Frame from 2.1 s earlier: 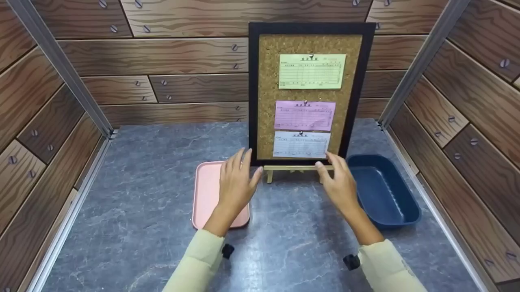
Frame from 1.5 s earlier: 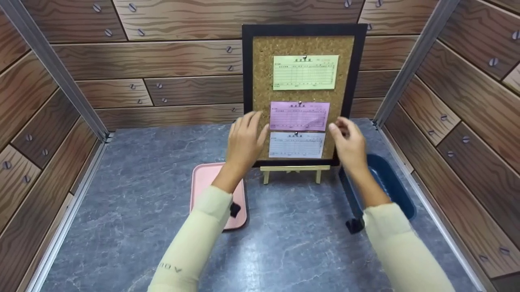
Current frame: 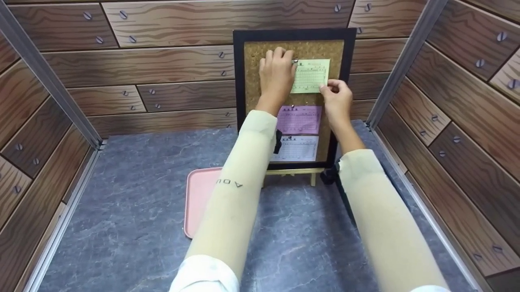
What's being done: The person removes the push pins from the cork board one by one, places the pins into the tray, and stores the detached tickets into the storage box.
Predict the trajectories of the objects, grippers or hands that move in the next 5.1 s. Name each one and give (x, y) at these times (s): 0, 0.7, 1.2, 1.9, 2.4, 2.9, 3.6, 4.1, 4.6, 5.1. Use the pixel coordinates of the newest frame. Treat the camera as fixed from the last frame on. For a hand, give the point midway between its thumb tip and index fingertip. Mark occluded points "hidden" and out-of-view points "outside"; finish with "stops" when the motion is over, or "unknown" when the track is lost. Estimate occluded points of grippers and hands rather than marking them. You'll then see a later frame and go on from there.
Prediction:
light green ticket: (300, 76) (300, 76) (300, 78) (299, 78) (299, 78) (298, 80) (299, 83) (306, 89) (329, 100) (347, 118)
small dark push pin: (296, 62) (296, 62) (296, 62) (296, 62) (296, 63) (295, 68) (293, 83) (285, 105) (257, 132) (237, 160)
left hand: (301, 66) (302, 66) (302, 68) (302, 68) (302, 70) (301, 77) (299, 89) (292, 111) (264, 138) (245, 164)
right hand: (329, 90) (332, 88) (330, 89) (328, 89) (327, 89) (326, 91) (329, 95) (338, 104) (360, 118) (375, 139)

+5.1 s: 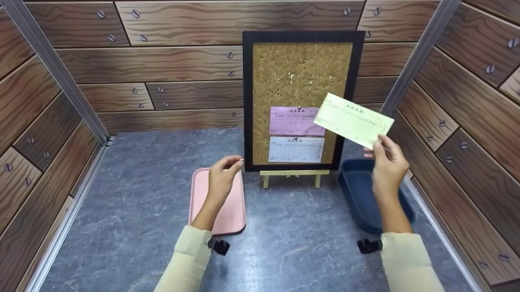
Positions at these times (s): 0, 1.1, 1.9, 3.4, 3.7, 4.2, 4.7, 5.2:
light green ticket: (353, 121) (383, 175) (376, 187) (374, 199) stops
small dark push pin: (242, 159) (228, 191) (224, 198) stops
left hand: (250, 164) (237, 193) (234, 199) (231, 199) (233, 190) (247, 171) (260, 151) (279, 133)
right hand: (381, 142) (404, 193) (394, 199) (393, 195) (384, 189) (368, 176) (356, 160) (347, 144)

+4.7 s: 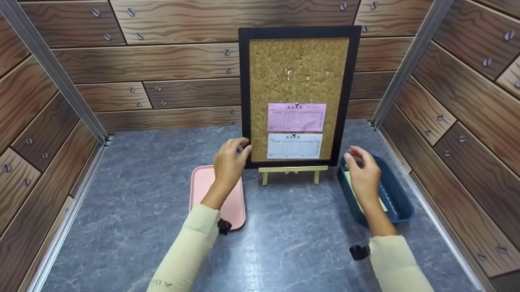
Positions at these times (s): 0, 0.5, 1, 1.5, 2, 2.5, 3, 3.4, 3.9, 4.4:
left hand: (258, 148) (277, 130) (295, 114) (303, 108) stops
right hand: (354, 155) (345, 140) (335, 128) (331, 122) (328, 121) stops

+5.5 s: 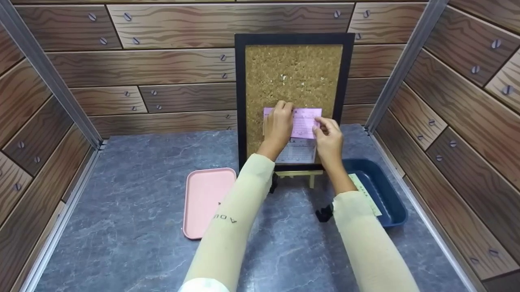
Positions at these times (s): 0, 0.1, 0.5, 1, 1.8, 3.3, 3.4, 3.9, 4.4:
pink ticket: (294, 123) (295, 123) (295, 122) (295, 123) (292, 124) (316, 142) (319, 143) (336, 154) (357, 163)
small dark push pin: (292, 109) (292, 109) (293, 109) (292, 109) (288, 114) (260, 158) (254, 162) (232, 177) (219, 193)
left hand: (299, 114) (299, 113) (299, 113) (299, 115) (294, 120) (266, 162) (261, 165) (240, 180) (229, 195)
right hand: (320, 127) (320, 127) (321, 127) (321, 127) (320, 128) (345, 147) (349, 149) (367, 162) (386, 173)

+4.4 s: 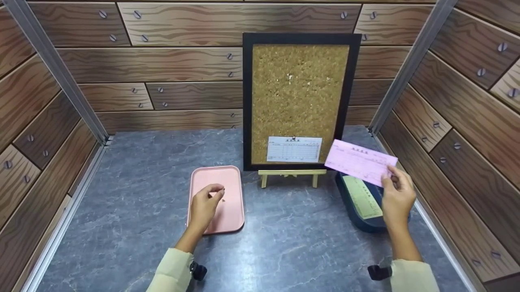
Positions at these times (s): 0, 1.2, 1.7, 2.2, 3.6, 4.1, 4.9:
pink ticket: (361, 163) (375, 179) (371, 185) (368, 189) (366, 197) stops
small dark push pin: (223, 190) (219, 206) (219, 207) (220, 207) hidden hidden (221, 210)
left hand: (233, 192) (228, 208) (229, 210) (229, 211) (255, 175) (273, 161) (296, 144)
right hand: (390, 173) (399, 192) (392, 194) (389, 197) (358, 168) (340, 160) (328, 152)

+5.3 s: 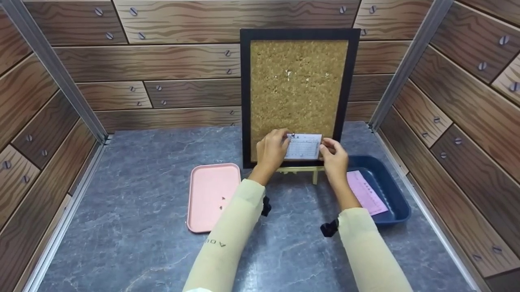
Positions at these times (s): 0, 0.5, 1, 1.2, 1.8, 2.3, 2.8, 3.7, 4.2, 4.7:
right hand: (328, 148) (326, 147) (327, 146) (327, 146) (318, 142) (310, 141) (310, 140) (311, 141) (314, 139) (324, 146)

